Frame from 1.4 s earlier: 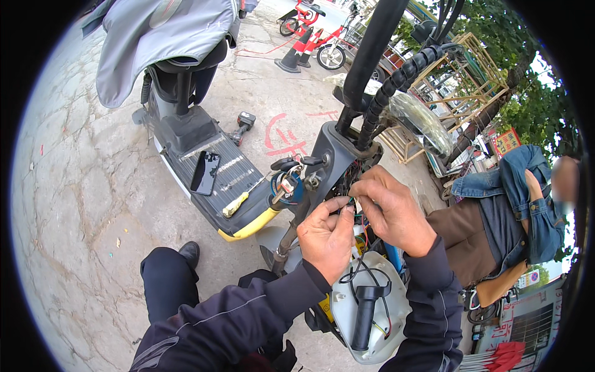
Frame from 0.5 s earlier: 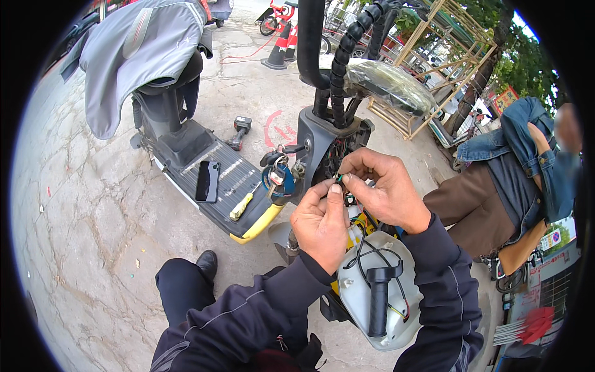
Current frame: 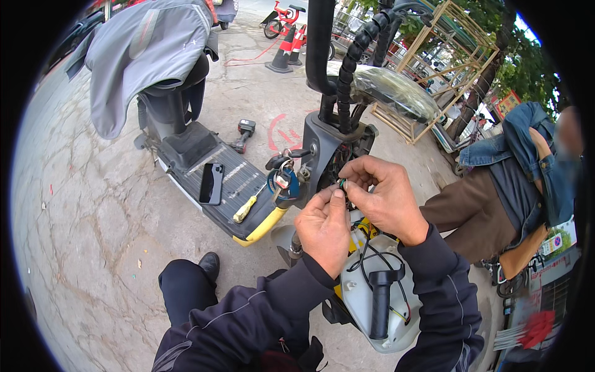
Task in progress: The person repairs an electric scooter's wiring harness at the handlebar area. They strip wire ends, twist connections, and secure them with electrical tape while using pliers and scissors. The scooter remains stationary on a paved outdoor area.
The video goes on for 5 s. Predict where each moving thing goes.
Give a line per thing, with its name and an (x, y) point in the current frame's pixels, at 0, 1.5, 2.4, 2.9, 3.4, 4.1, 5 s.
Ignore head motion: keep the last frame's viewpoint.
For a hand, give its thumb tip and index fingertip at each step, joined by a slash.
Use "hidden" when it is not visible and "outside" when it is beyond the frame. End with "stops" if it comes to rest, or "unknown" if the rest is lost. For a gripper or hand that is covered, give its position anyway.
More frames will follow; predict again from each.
bundle of thin colored wires: (342, 185) (355, 191) (351, 183) (351, 182) (350, 186) (355, 188) (358, 186)
left hand: (339, 189)/(345, 187) (351, 204)/(356, 185) (351, 182)/(353, 183) (350, 183)/(352, 184) (346, 184)/(349, 191) (351, 185)/(358, 187) (355, 188)/(363, 188)
right hand: (349, 186)/(344, 176) (358, 183)/(361, 163) (377, 181)/(369, 172) (358, 187)/(352, 183) (361, 184)/(356, 185) (364, 191)/(363, 188) (368, 190)/(367, 191)

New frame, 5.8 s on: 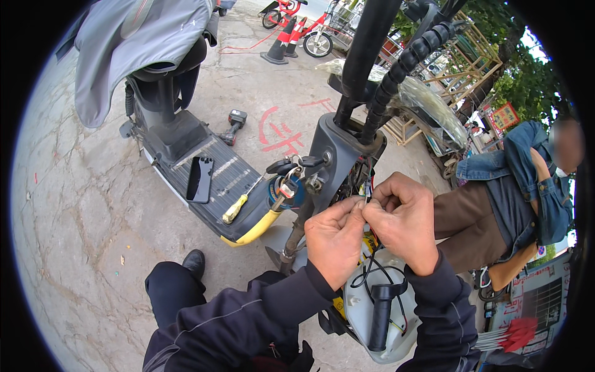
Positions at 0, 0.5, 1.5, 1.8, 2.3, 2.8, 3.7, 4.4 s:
right hand: (371, 201)/(376, 206) (376, 209)/(378, 209) (367, 207)/(376, 209) (368, 209)/(377, 211) (378, 210)/(384, 211) (376, 208)/(373, 206) (368, 213)/(369, 211) (365, 201)/(361, 200)

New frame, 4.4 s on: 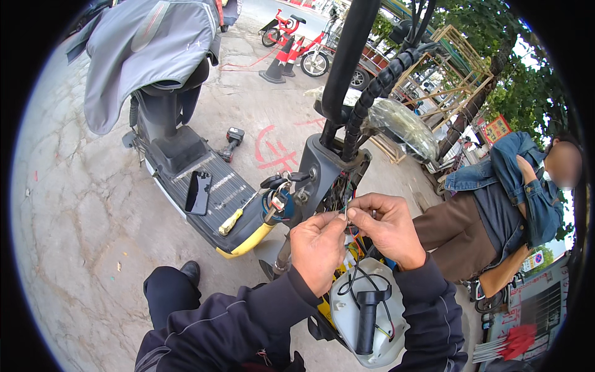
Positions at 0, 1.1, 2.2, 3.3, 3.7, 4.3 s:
right hand: (349, 213)/(346, 212) (352, 210)/(349, 213) (357, 225)/(351, 214) (350, 204)/(346, 210) stops

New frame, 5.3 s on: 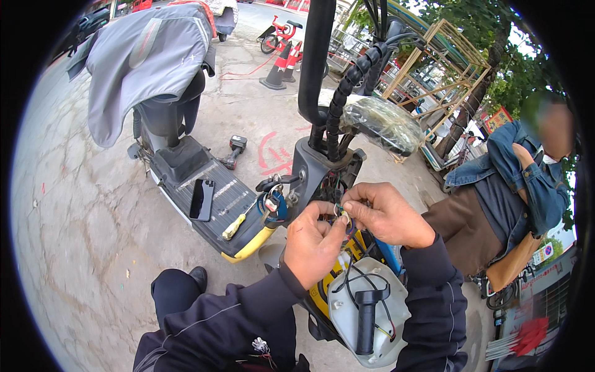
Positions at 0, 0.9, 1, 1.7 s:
left hand: (343, 220)/(337, 217) (340, 217)/(333, 216) (339, 217)/(332, 216) (333, 213)/(329, 208)

